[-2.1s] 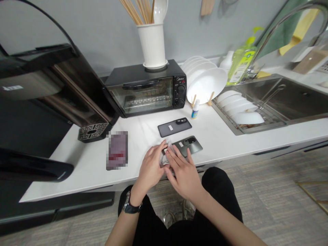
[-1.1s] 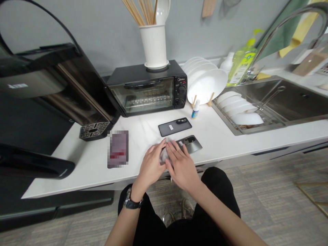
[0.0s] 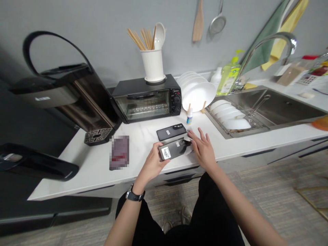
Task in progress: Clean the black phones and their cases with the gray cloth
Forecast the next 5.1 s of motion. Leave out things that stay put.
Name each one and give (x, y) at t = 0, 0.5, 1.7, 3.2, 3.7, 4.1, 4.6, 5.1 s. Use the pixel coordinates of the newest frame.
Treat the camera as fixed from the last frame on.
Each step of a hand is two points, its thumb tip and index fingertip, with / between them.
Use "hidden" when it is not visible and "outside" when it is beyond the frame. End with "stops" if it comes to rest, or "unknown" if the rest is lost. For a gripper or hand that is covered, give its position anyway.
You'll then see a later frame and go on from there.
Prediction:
gray cloth: (190, 146) (160, 155) (169, 148) (157, 152) (181, 143) (180, 146) (159, 153) (172, 146)
left hand: (167, 158)/(164, 146) (162, 159)/(167, 154) (165, 156)/(167, 160) (162, 157)/(165, 158) (167, 155)/(165, 162) (166, 155)/(164, 163) (164, 157)/(166, 161) (166, 156)/(167, 161)
right hand: (192, 142)/(186, 133) (165, 158)/(157, 151) (170, 150)/(165, 146) (162, 154)/(156, 150) (177, 144)/(173, 142) (178, 146)/(173, 143) (164, 154)/(160, 151) (172, 148)/(168, 146)

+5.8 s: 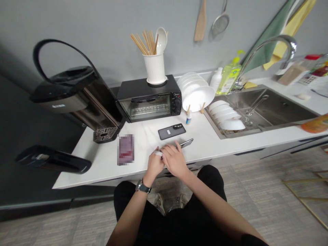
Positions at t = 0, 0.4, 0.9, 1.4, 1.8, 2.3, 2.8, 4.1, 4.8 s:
gray cloth: (161, 153) (184, 140) (179, 143) (163, 151) (176, 143) (185, 140) (177, 144) (178, 141) (183, 136)
right hand: (164, 153)/(161, 150) (186, 140)/(184, 143) (179, 144)/(177, 143) (166, 151)/(163, 148) (176, 145)/(173, 146) (187, 139)/(184, 140) (177, 144)/(175, 145) (178, 141)/(177, 142) (184, 136)/(182, 140)

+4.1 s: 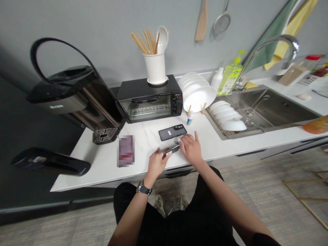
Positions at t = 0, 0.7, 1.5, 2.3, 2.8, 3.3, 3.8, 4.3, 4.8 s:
black phone with white label: (177, 147) (177, 146) (177, 146) (181, 142) (178, 142) (176, 143) (176, 140) (176, 142) (174, 143)
gray cloth: (179, 141) (184, 137) (178, 140) (185, 137) (178, 136) (175, 136) (181, 135) (177, 137) (172, 137)
left hand: (168, 154)/(169, 155) (169, 153)/(168, 158) (168, 154)/(170, 153) (181, 143)/(180, 143) (174, 141)/(176, 144) (172, 140)/(174, 144) (175, 142)/(175, 145) (178, 146)/(178, 148) (177, 147)/(178, 150)
right hand: (179, 142)/(178, 143) (185, 137)/(183, 141) (179, 140)/(177, 143) (193, 138)/(183, 143) (172, 137)/(178, 132) (169, 138)/(171, 131) (174, 139)/(179, 126) (173, 137)/(177, 130) (170, 141)/(168, 137)

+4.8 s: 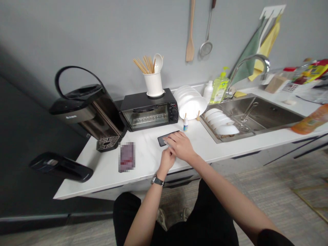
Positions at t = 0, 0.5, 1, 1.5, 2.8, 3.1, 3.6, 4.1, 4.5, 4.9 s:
right hand: (168, 144)/(165, 140) (168, 143)/(168, 142) (169, 140)/(175, 136) (168, 140)/(171, 135) (167, 140)/(169, 136) (166, 138)/(173, 136) (165, 139)/(171, 136) (164, 141)/(167, 139) (170, 132)/(178, 136) (165, 144)/(166, 141)

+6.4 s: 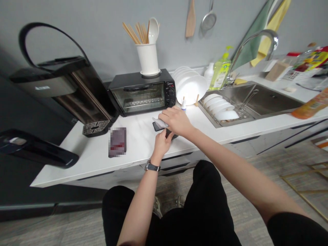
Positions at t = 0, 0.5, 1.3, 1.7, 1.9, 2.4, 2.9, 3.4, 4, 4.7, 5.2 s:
gray cloth: (161, 123) (159, 122) (160, 126) (162, 127) (164, 130) (169, 121) (161, 127) (163, 127) (178, 132) (167, 134) (181, 130)
left hand: (173, 132)/(171, 136) (173, 132)/(170, 137) (173, 132)/(169, 137) (173, 132)/(167, 142) (173, 131)/(171, 134) (173, 132)/(171, 135) (173, 132)/(170, 138) (175, 135)/(170, 140) (170, 136)/(168, 138) (167, 137)/(166, 141) (171, 137)/(169, 139)
right hand: (162, 120)/(162, 120) (161, 122)/(163, 121) (157, 118)/(161, 120) (161, 115)/(166, 118) (159, 119)/(165, 120) (172, 110)/(171, 117) (155, 117)/(162, 122) (160, 118)/(168, 124) (177, 123)/(177, 130) (169, 128)/(170, 132) (181, 125)/(182, 130)

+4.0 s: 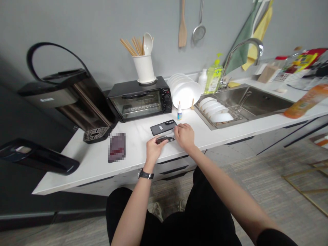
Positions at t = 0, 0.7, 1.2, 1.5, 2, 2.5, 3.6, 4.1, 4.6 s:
gray cloth: (174, 135) (163, 138) (177, 133) (157, 139) (162, 138) (167, 136) (174, 131) (166, 135) (154, 141)
right hand: (173, 127)/(173, 133) (165, 132)/(166, 135) (177, 128)/(178, 133) (156, 141)/(154, 137) (155, 140)/(153, 136) (168, 131)/(169, 135) (175, 125)/(177, 131) (168, 131)/(169, 134) (156, 139)/(156, 139)

